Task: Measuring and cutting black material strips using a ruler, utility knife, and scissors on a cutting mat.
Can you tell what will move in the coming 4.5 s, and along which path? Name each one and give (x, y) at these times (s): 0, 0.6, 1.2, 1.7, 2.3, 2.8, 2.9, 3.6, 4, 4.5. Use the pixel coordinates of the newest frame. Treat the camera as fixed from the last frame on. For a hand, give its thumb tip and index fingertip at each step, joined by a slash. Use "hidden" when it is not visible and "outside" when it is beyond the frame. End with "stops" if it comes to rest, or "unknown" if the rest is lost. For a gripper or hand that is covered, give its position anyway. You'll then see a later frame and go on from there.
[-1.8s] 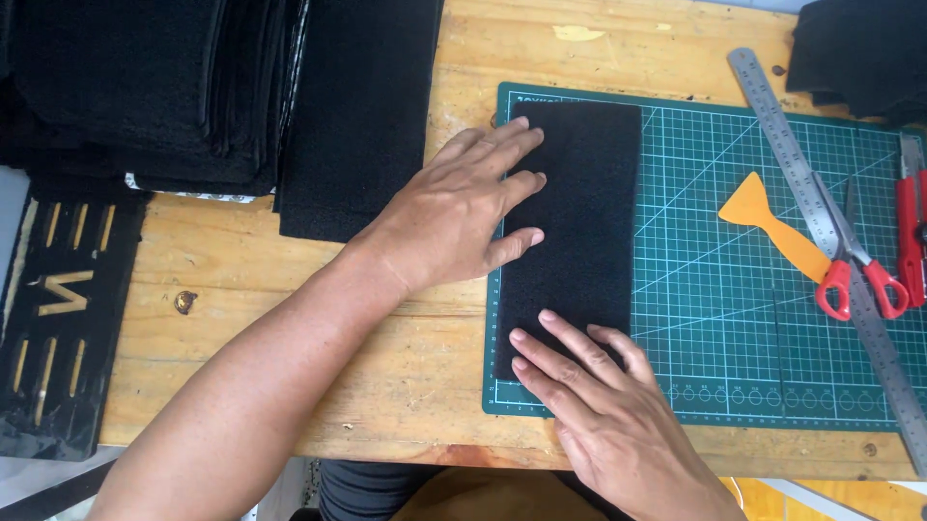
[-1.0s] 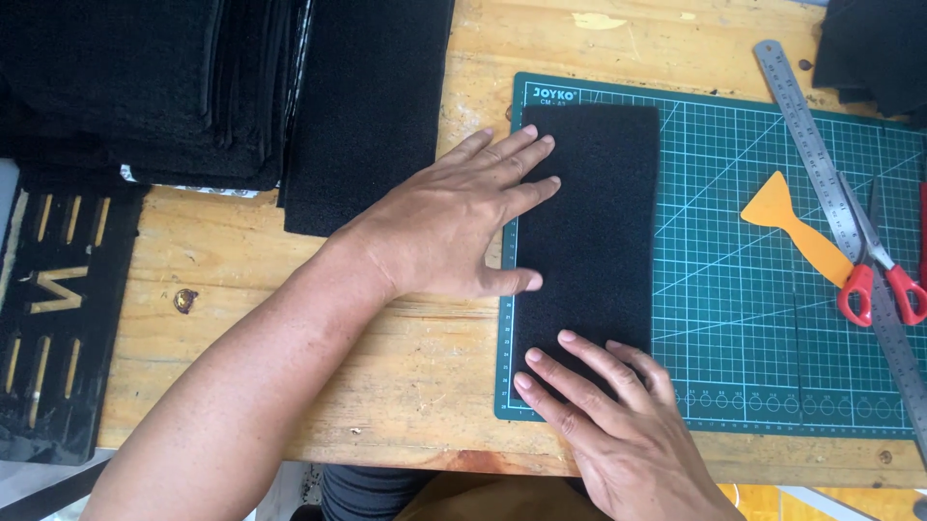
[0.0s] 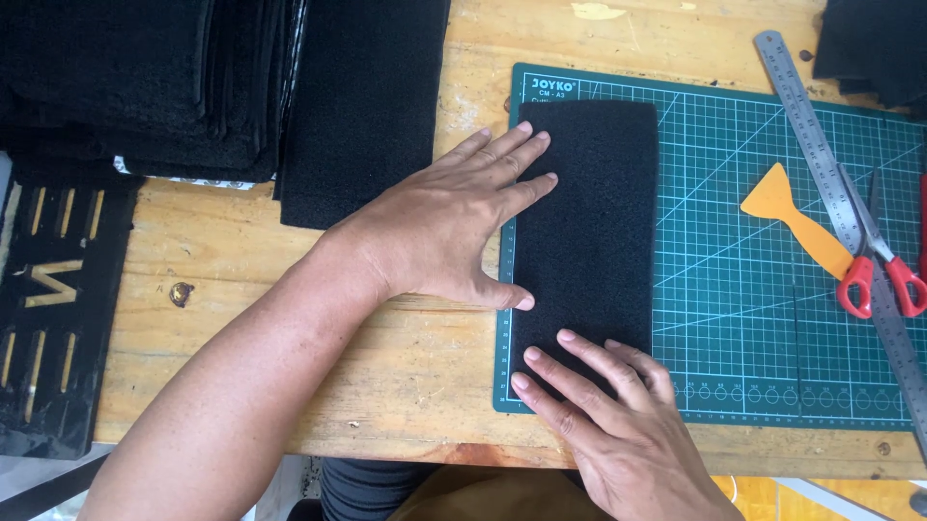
left hand: (522, 310)/(555, 178) (525, 304)/(555, 181) (551, 279)/(556, 180) (549, 282)/(553, 158) (545, 269)/(552, 154) (544, 276)/(553, 154) (540, 292)/(552, 155) (530, 311)/(553, 154) (532, 301)/(553, 155) (533, 255)/(553, 154)
right hand: (566, 424)/(516, 383) (557, 420)/(513, 382) (548, 418)/(513, 382) (550, 414)/(510, 382) (554, 421)/(514, 381) stops

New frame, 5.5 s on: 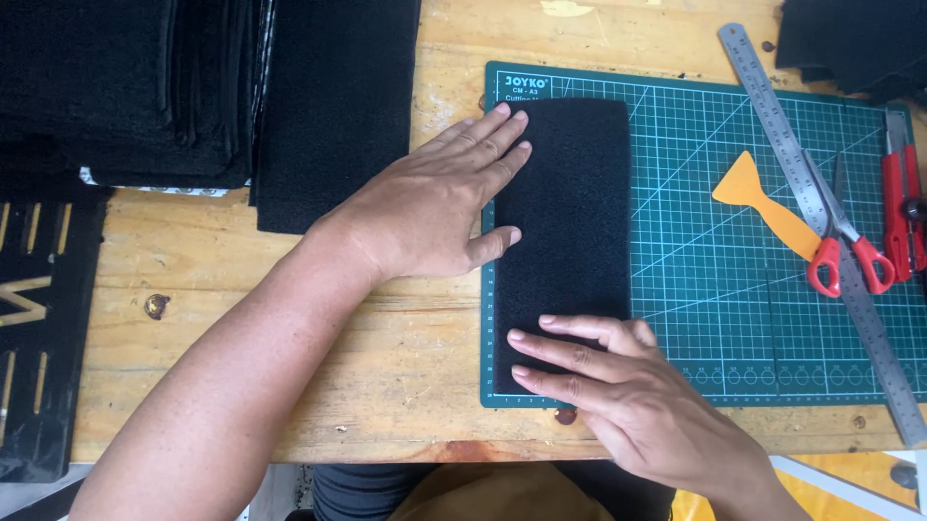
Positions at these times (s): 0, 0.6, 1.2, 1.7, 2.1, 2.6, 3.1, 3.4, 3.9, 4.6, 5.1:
left hand: (516, 240)/(530, 144) (514, 243)/(529, 145) (515, 244)/(530, 147) (519, 256)/(530, 146) (520, 270)/(532, 147) (522, 262)/(527, 148) (547, 231)/(524, 145) (538, 231)/(524, 149) (542, 231)/(553, 149) (554, 234)/(552, 147) (577, 235)/(551, 144)
right hand: (572, 393)/(513, 377) (561, 392)/(510, 381) (554, 400)/(510, 382) (560, 397)/(511, 380) (609, 386)/(530, 379) (584, 394)/(525, 377) (562, 417)/(507, 371) (563, 407)/(506, 372) (556, 404)/(507, 371) (560, 409)/(504, 372) (567, 425)/(505, 371)

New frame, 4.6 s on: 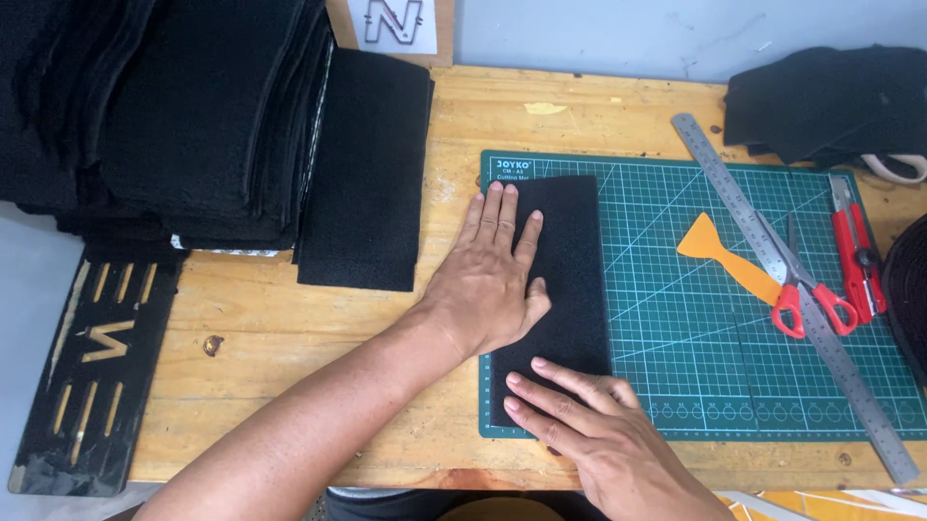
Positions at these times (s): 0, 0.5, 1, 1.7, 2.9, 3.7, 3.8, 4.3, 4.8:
left hand: (544, 286)/(539, 215) (564, 287)/(539, 213) (562, 290)/(573, 216) stops
right hand: (555, 443)/(502, 407) (563, 460)/(503, 406) (552, 455)/(502, 407) (517, 481)/(509, 405) (474, 496)/(493, 394) (509, 490)/(511, 405) (583, 458)/(585, 396) (830, 390)/(861, 386) (821, 386)/(853, 389)

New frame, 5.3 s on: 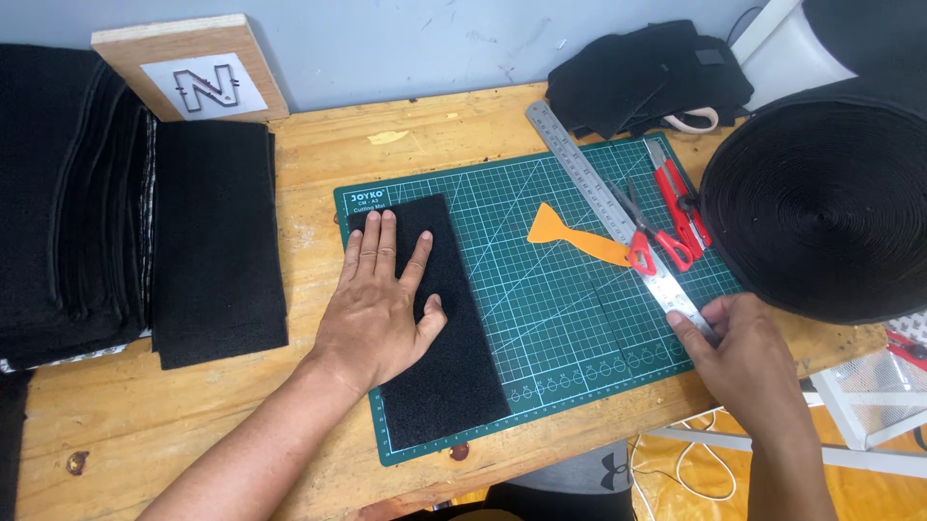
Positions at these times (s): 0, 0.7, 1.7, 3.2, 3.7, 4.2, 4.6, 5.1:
steel ruler: (629, 236) (614, 238) (460, 283) (453, 331) (443, 329) (443, 330) (446, 331) (452, 337)
right hand: (676, 321)/(712, 319) (688, 335)/(663, 306) (509, 416)/(502, 344) (493, 497)/(489, 441) outside/(478, 478) stops

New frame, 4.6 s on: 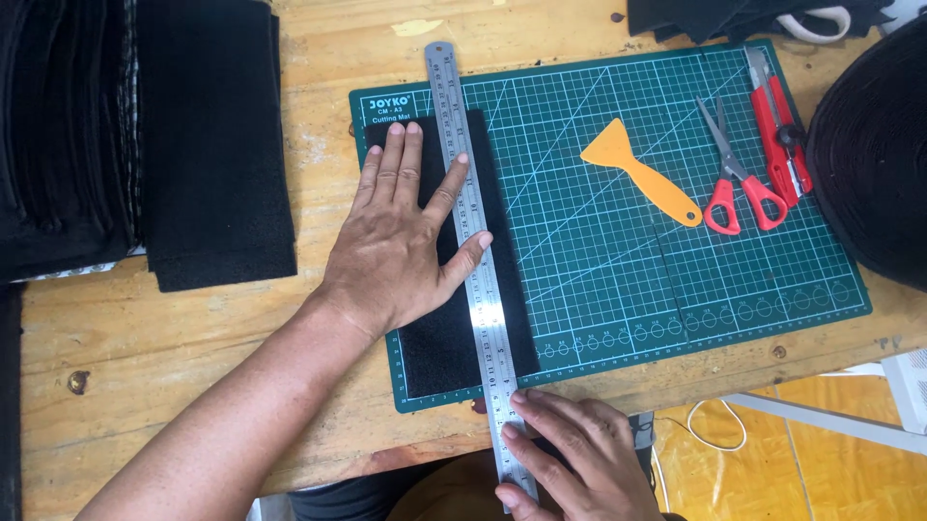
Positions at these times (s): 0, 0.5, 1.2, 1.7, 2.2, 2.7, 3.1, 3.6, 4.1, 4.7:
right hand: (500, 494)/(503, 433) (502, 494)/(510, 435) (506, 491)/(515, 433) (507, 493)/(514, 434) (507, 493)/(514, 435) (507, 494)/(514, 433) (526, 452)/(511, 430) (520, 472)/(516, 421) (527, 389)/(489, 342) (521, 390)/(486, 339)

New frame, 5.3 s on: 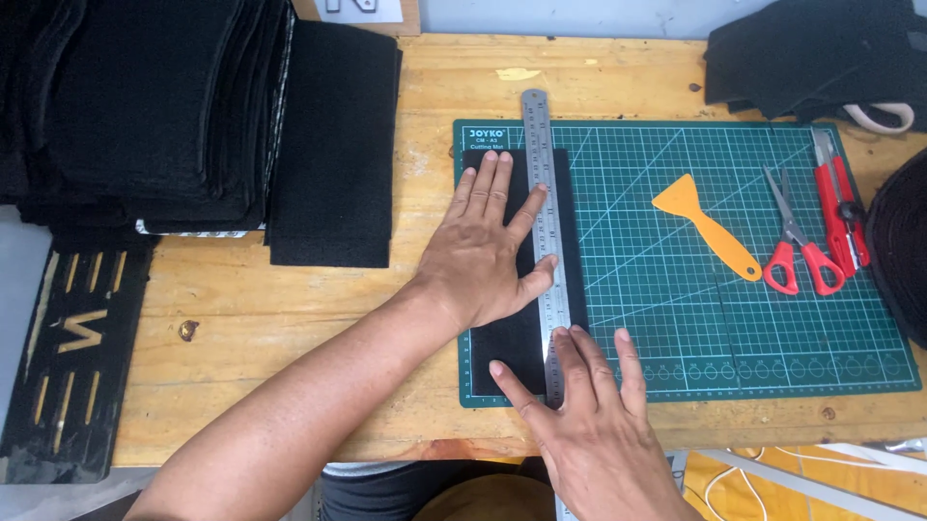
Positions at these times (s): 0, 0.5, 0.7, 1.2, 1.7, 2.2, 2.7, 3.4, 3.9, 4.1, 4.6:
right hand: (543, 412)/(496, 366) (529, 410)/(502, 352) (525, 415)/(498, 355) (515, 411)/(491, 354) (518, 408)/(477, 371) (518, 406)/(477, 369) (518, 406)/(476, 368) (516, 404)/(478, 370) (490, 398)/(474, 365) (490, 395)/(474, 366) (509, 395)/(497, 384)

